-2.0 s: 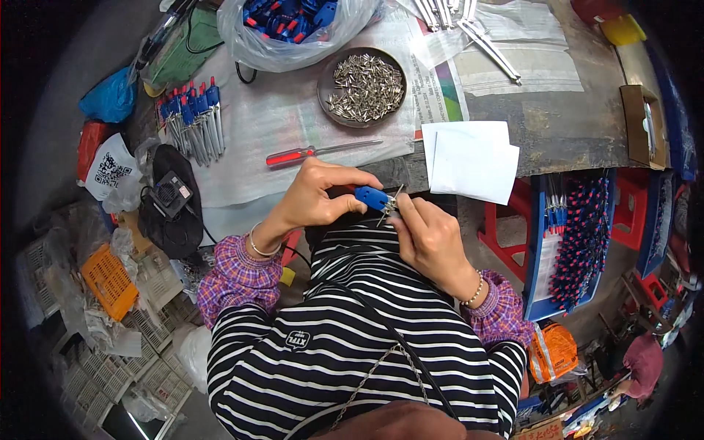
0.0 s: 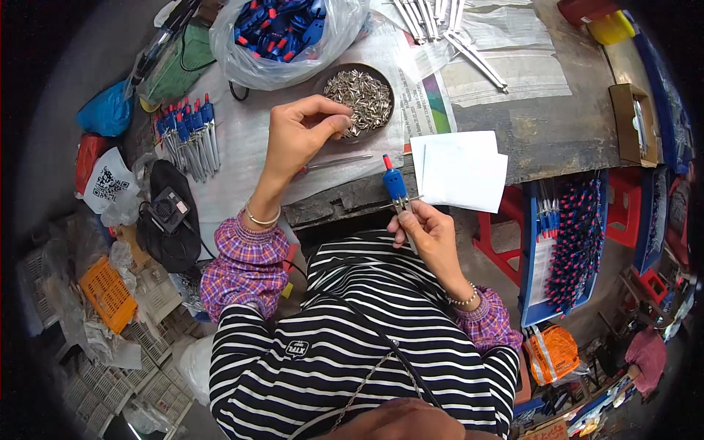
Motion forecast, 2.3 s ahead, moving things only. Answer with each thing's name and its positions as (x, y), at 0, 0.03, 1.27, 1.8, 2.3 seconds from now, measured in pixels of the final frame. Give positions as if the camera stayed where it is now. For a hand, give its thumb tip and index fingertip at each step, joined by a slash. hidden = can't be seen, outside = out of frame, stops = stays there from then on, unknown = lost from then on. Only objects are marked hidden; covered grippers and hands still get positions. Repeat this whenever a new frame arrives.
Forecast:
left hand: (343, 119)/(349, 111) (343, 120)/(350, 113) (376, 188)/(377, 178) (378, 196)/(386, 161) (378, 196)/(385, 163)
right hand: (402, 214)/(394, 218) (401, 213)/(394, 217) (402, 218)/(406, 198) (399, 221)/(396, 211) (395, 224)/(388, 227)

